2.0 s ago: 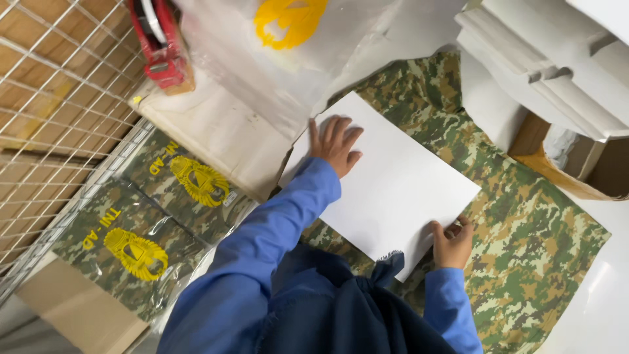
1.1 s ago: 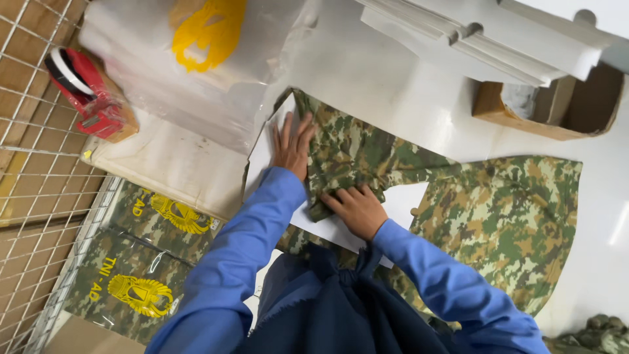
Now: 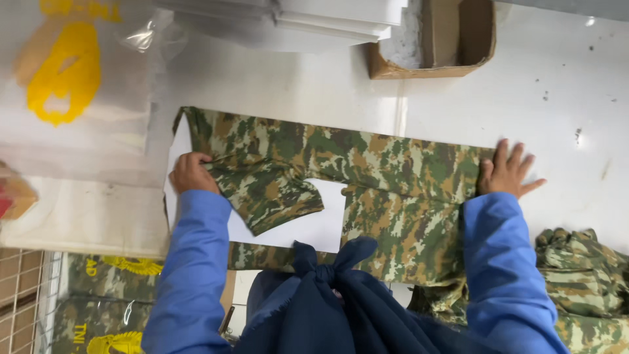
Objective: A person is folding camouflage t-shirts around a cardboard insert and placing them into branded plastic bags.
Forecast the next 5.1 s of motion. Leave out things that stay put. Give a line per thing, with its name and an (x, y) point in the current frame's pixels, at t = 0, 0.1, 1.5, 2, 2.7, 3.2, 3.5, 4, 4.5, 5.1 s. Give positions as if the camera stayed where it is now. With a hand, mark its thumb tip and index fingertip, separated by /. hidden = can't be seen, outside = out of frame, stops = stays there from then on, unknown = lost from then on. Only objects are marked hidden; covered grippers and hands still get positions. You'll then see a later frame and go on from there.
camouflage t-shirt: (359, 197) (350, 188) (346, 176) (357, 188) (345, 187) (361, 193) (348, 186) (347, 184) (351, 179) (337, 184)
white cardboard insert: (265, 211) (263, 218) (185, 162) (185, 162) (185, 162) (189, 141) (189, 136) (190, 143) (188, 152) (194, 137)
left hand: (201, 169)/(207, 164) (197, 165)/(205, 164) (229, 166)/(230, 159) (306, 233)/(317, 194) (309, 189)/(298, 187) (234, 162)/(213, 164) (212, 167)/(204, 166) (216, 180)/(204, 167) (216, 181)/(206, 181) (223, 175)/(213, 164)
right hand: (481, 164)/(499, 145) (424, 146)/(436, 124) (334, 186)/(326, 177) (438, 305)/(446, 297) (449, 212)/(469, 195) (328, 190)/(322, 176) (217, 182)/(217, 172) (221, 158)/(241, 151) (399, 60)/(427, 9) (201, 185)/(199, 189)

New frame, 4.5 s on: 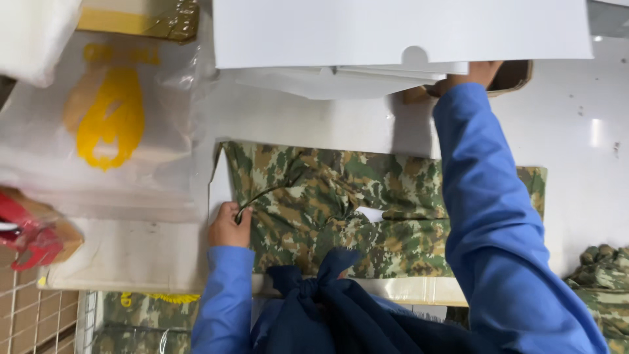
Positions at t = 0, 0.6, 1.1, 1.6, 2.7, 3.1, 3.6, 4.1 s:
camouflage t-shirt: (383, 206) (372, 218) (352, 206) (340, 203) (347, 204) (348, 212) (365, 201) (368, 213)
white cardboard insert: (220, 187) (225, 173) (226, 177) (225, 175) (221, 174) (217, 170) (228, 194) (211, 203)
left hand: (250, 215)/(239, 215) (256, 208)/(245, 197) (259, 212)/(247, 200) (257, 213)/(246, 203) (251, 214)/(232, 198) (235, 191)/(224, 178) (210, 146)/(214, 156) (277, 231)/(267, 203)
right hand: (425, 88)/(452, 38) (242, 226)/(241, 229) (253, 204)/(249, 205) (244, 203)/(238, 199) (237, 207)/(243, 207) (337, 145)/(328, 141) (397, 146)/(404, 150) (362, 206)/(357, 181)

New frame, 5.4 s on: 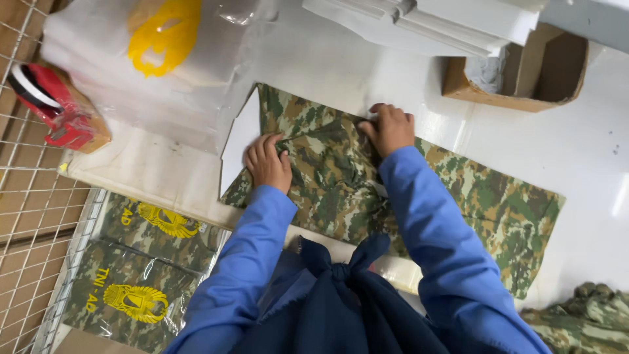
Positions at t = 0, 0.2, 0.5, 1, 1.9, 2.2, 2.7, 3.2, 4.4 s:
camouflage t-shirt: (383, 187) (394, 186) (388, 191) (354, 193) (348, 176) (349, 179) (396, 201) (396, 198) (416, 196)
white cardboard insert: (241, 138) (240, 141) (240, 141) (339, 106) (347, 96) (346, 97) hidden hidden hidden
clear plastic bag with yellow logo: (162, 44) (162, 44) (162, 44) (162, 44) (162, 44) (162, 44) (162, 44) (162, 44) (248, 78)
left hand: (285, 157)/(281, 143) (375, 204)/(380, 168) (381, 208)/(387, 189) (350, 234)/(359, 223) (300, 114)/(295, 96) (303, 127)/(295, 112) (380, 294)/(389, 304) (388, 265)/(395, 245) (307, 106)/(302, 93)
right hand: (359, 129)/(373, 114) (501, 207)/(532, 205) (515, 226)/(520, 230) (352, 129)/(373, 130) (391, 110)/(411, 103) (381, 118)/(402, 105) (511, 209)/(484, 209) (372, 182)/(378, 158) (393, 159)/(399, 168)

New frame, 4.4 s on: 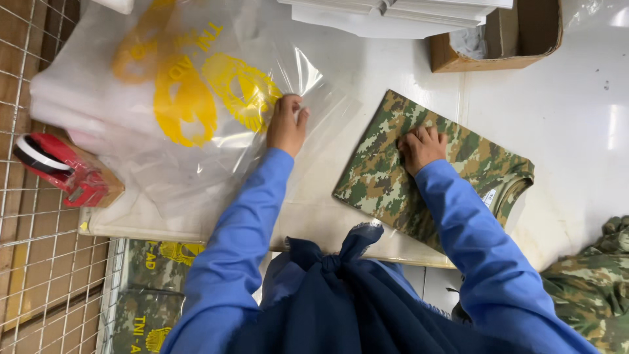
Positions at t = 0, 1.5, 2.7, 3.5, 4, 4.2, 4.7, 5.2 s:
camouflage t-shirt: (432, 172) (440, 177) (437, 182) (437, 182) (431, 178) (430, 180) (428, 199) (443, 172)
clear plastic bag with yellow logo: (246, 98) (345, 89) (343, 99) (342, 98) (313, 89) (311, 89) (319, 93) (316, 92)
left hand: (308, 111)/(300, 101) (310, 136)/(312, 108) (350, 147)/(350, 161) (348, 151)/(351, 151) (352, 169)/(356, 142) (349, 150)/(353, 140) (368, 156)/(377, 141) (339, 180)/(325, 186)
right hand: (399, 143)/(407, 150) (401, 162)/(420, 134) (371, 155)/(375, 157) (360, 164)/(360, 170) (442, 126)/(459, 108) (448, 133)/(452, 133) (426, 149)/(423, 148) (389, 214)/(401, 172)

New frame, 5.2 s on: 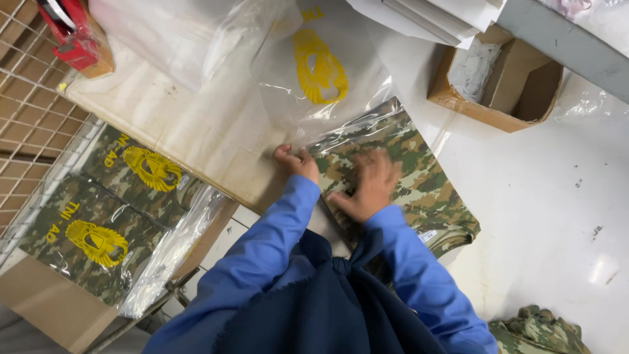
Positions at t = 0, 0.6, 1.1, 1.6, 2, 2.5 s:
camouflage t-shirt: (393, 182) (401, 159) (353, 161) (331, 174) (337, 178) (338, 163)
clear plastic bag with yellow logo: (321, 71) (327, 78) (345, 51) (340, 101) (338, 166) (336, 173)
left hand: (301, 149)/(285, 147) (326, 164)/(319, 176) (306, 95)/(302, 98) (272, 163)/(268, 166) (266, 254)/(261, 258) (278, 264)/(274, 241)
right hand: (328, 196)/(355, 162) (323, 174)/(320, 148) (414, 108)/(419, 105) (375, 201)/(384, 205) (376, 276)/(386, 285) (407, 272)/(410, 262)

